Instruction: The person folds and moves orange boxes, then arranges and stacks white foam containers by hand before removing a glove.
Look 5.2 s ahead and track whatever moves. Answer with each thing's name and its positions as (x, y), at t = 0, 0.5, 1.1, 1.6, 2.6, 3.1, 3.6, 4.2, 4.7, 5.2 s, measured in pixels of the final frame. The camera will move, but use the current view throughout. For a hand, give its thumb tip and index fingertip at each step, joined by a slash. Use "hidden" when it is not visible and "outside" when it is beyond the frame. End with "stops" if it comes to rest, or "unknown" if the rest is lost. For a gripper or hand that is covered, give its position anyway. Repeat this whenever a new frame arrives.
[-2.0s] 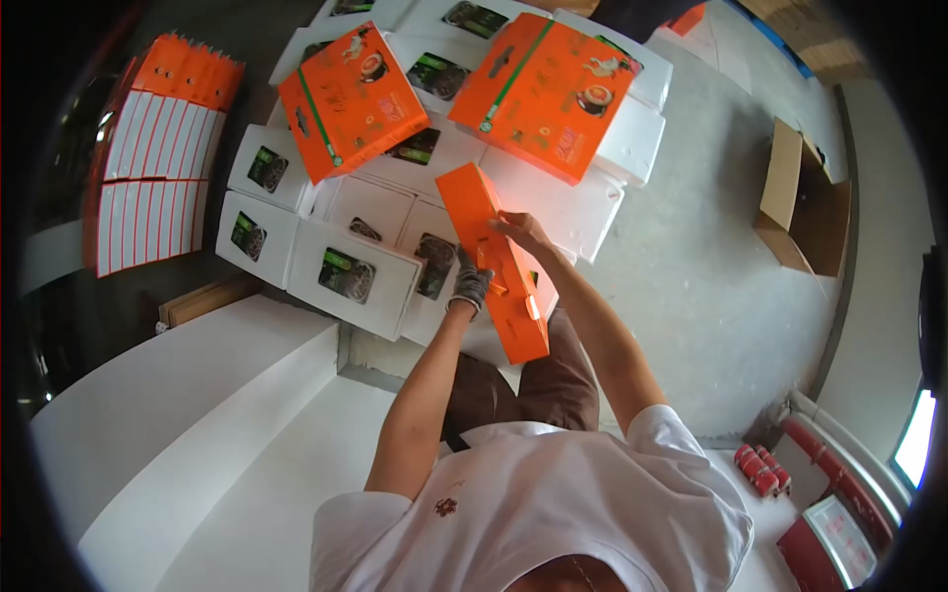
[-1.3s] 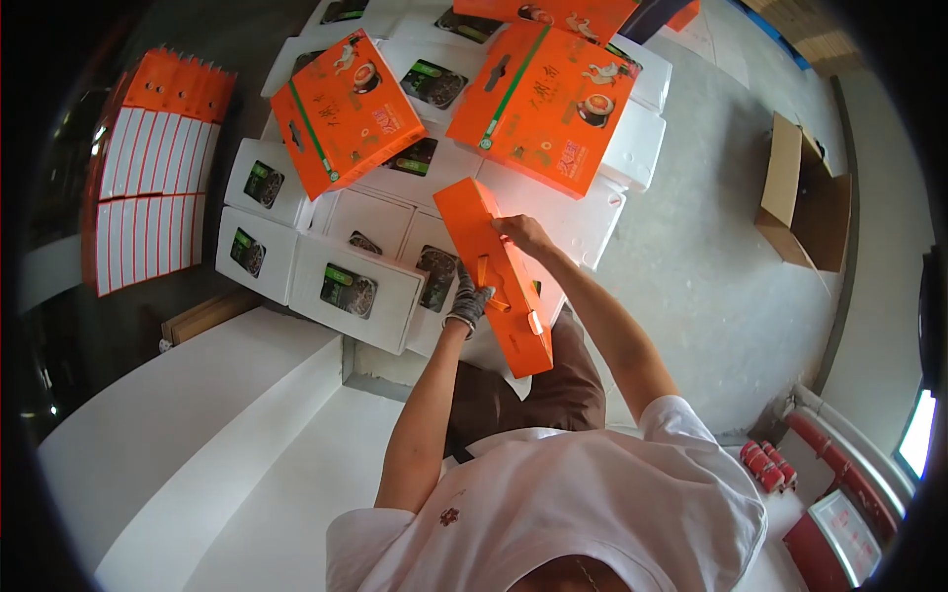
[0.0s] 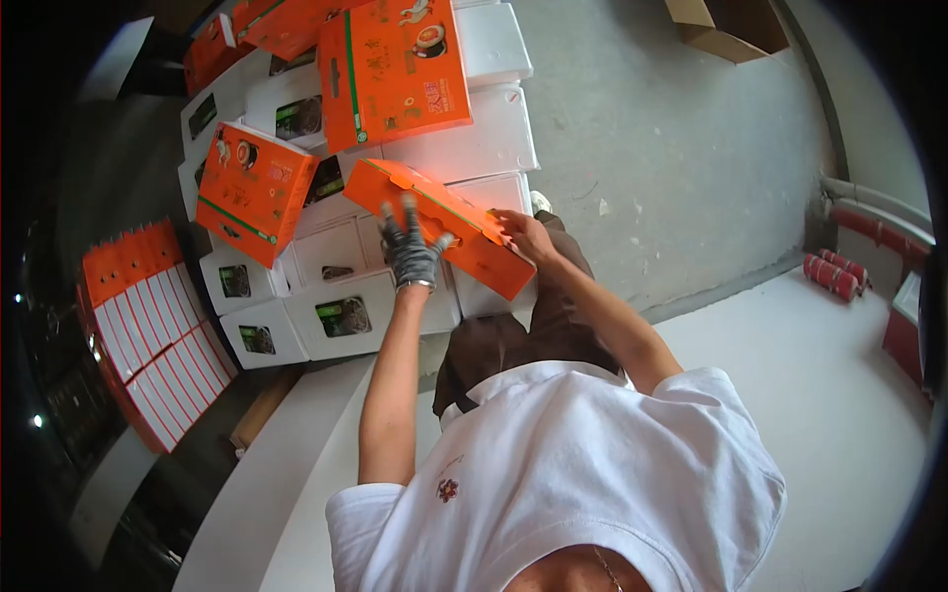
orange gift box: (440, 226) (435, 212) (426, 233) (420, 245) (417, 235) (406, 242) (358, 341) (349, 305) (184, 210) (201, 235)
white foam container: hidden hidden hidden (432, 235) (414, 204) hidden hidden (432, 209) (579, 254) (461, 304)
left hand: (445, 239)/(406, 199) (417, 228)/(434, 196) (412, 242)/(414, 236) (422, 269)/(414, 252) (432, 290)/(402, 280) (312, 302)/(316, 275) (254, 364)/(263, 321) (273, 378)/(276, 352) (225, 290)/(239, 273) (376, 328)/(390, 302)
right hand: (506, 232)/(498, 216) (488, 270)/(493, 225) (481, 257)/(464, 254) (438, 209)/(441, 185) (429, 238)/(402, 194) (493, 224)/(472, 155) (445, 329)/(377, 200) unknown

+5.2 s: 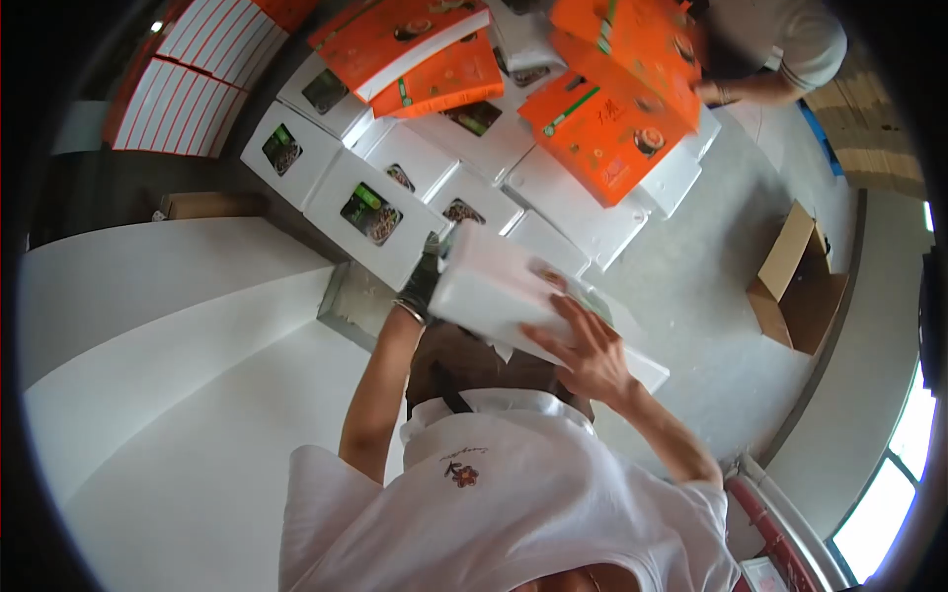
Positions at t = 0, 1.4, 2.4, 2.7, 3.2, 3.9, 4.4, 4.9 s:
orange gift box: (444, 83) (444, 83) (444, 83) (444, 83) (400, 43) (433, 0) outside outside
white foam container: (541, 308) (507, 276) (425, 153) stops
left hand: (450, 255)/(476, 251) (460, 235)/(451, 207) (396, 243)/(382, 208) (397, 243)/(382, 206) (398, 243)/(381, 206) (414, 247)/(394, 214) (412, 248)/(397, 208) (412, 243)/(395, 204)
right hand: (573, 357)/(538, 330) (580, 314)/(564, 313) (464, 188)/(466, 194) (473, 172)/(476, 177) (462, 75)/(456, 79) (487, 40)/(482, 41) (543, 59)/(547, 74) (536, 52)/(541, 64)

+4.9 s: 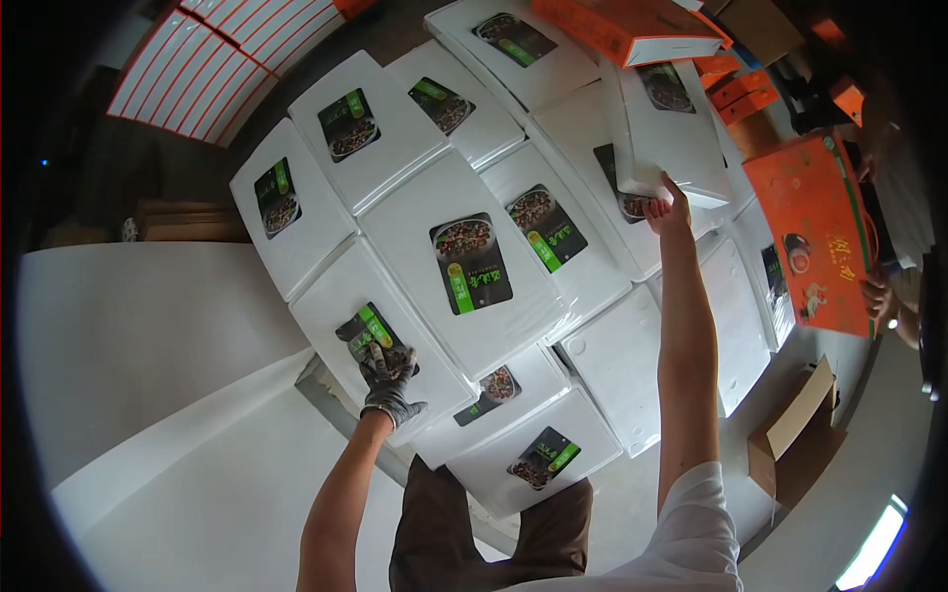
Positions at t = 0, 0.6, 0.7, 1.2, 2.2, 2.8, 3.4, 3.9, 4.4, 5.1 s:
white foam container: (670, 126) (658, 155) (658, 166) (587, 434) (496, 517) (507, 480) (499, 473) stops
white foam container: (729, 318) (729, 318) (729, 318) (729, 318) (729, 318) (729, 318) (729, 318) (716, 328) (631, 439) (593, 416)
left hand: (425, 408)/(412, 350) (422, 411)/(412, 354) (423, 412)/(412, 354) (400, 397)/(390, 347) (398, 448)/(415, 449) (425, 439)/(412, 427) (530, 460)/(500, 438) (628, 460)/(606, 435) (582, 448)/(590, 430) (585, 457)/(557, 429)
right hand: (664, 174)/(660, 188) (662, 209)/(649, 199) (665, 232)/(654, 223) (617, 522)/(622, 492) (522, 571)/(531, 549) (524, 518)/(526, 509) (737, 394)/(722, 386) (729, 428)/(734, 419) (697, 501)/(702, 508) (658, 459)/(657, 440)

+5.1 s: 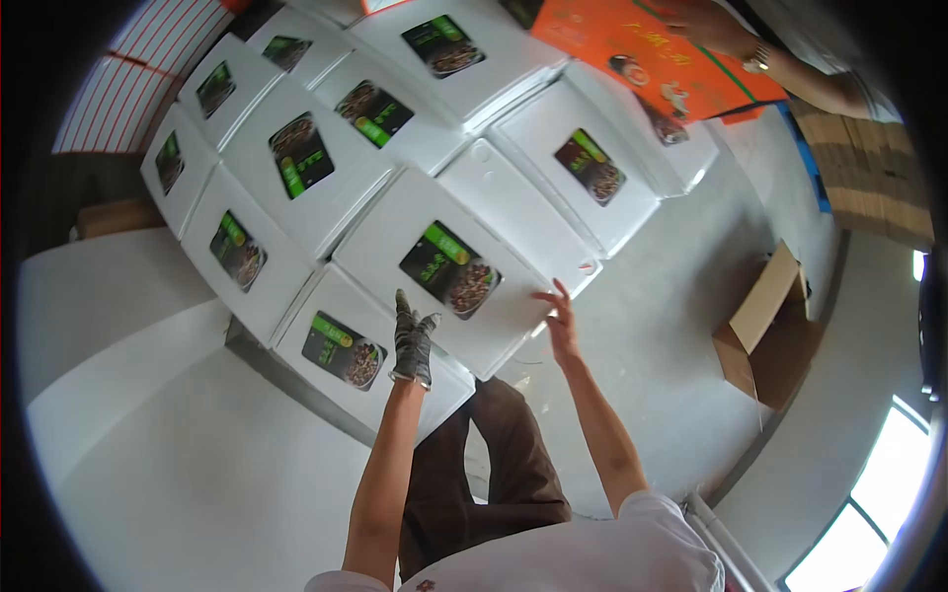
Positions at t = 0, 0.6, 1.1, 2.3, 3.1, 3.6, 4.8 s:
white foam container: (667, 136) (667, 136) (654, 113) (568, 211) (536, 219) stops
white foam container: hidden hidden hidden (472, 76) (462, 71) (545, 70) (647, 151)
left hand: (438, 319)/(403, 293) (472, 291)/(457, 274) (544, 257)/(505, 236) (530, 265)/(493, 241) (517, 266)/(482, 256) (457, 170)/(454, 180) (613, 145)/(575, 122)
right hand: (553, 325)/(542, 299) (680, 202)/(676, 213) (675, 176)/(666, 178) (625, 293)/(619, 272) (560, 79)/(542, 95) (630, 83)/(615, 85) (684, 137)/(688, 121)

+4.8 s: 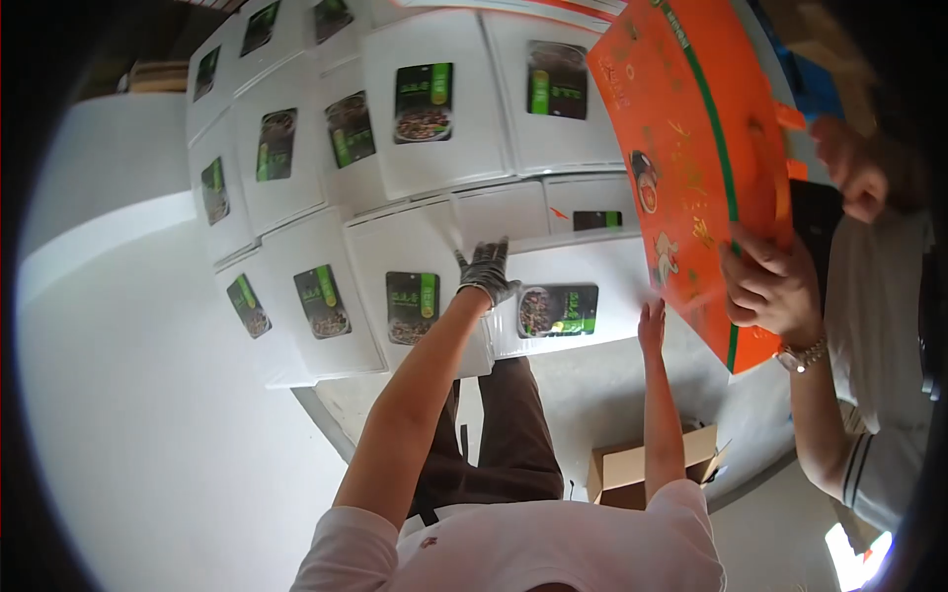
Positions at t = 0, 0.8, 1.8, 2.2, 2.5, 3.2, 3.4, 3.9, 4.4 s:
white foam container: (430, 104) (400, 103) (366, 120) stops
white foam container: (554, 86) (554, 86) (554, 86) (554, 87) (543, 83) (502, 94) (501, 123) (525, 187) (529, 204)
left hand: (519, 286)/(505, 240) (351, 249)/(306, 220) stops
right hand: (643, 305)/(664, 292) (441, 107)/(492, 84) (572, 179)/(573, 189) (559, 152)/(555, 169) (549, 153)/(545, 150) (492, 178)/(483, 164) (486, 212)/(476, 196) (620, 267)/(607, 264) (647, 231)/(638, 214)

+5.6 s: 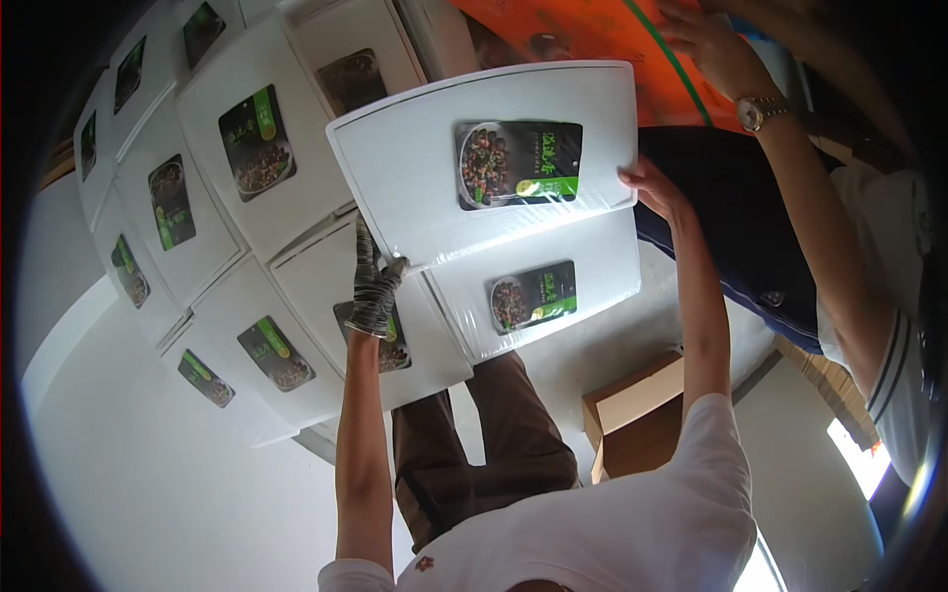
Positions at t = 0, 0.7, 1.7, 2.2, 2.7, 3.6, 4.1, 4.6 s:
left hand: (406, 267)/(368, 229) (442, 233)/(427, 192) (415, 227)/(395, 180) (337, 340)/(295, 314) (328, 429)/(296, 409) (332, 529)/(318, 514) (217, 526)/(202, 514) (133, 469)/(125, 447)
right hand: (622, 180)/(612, 149) (609, 162)/(605, 141) (627, 203)/(619, 201) (618, 204)/(629, 185) (550, 453)/(550, 442) (491, 430)/(490, 422) (370, 454)/(375, 450) (200, 453)/(196, 438)

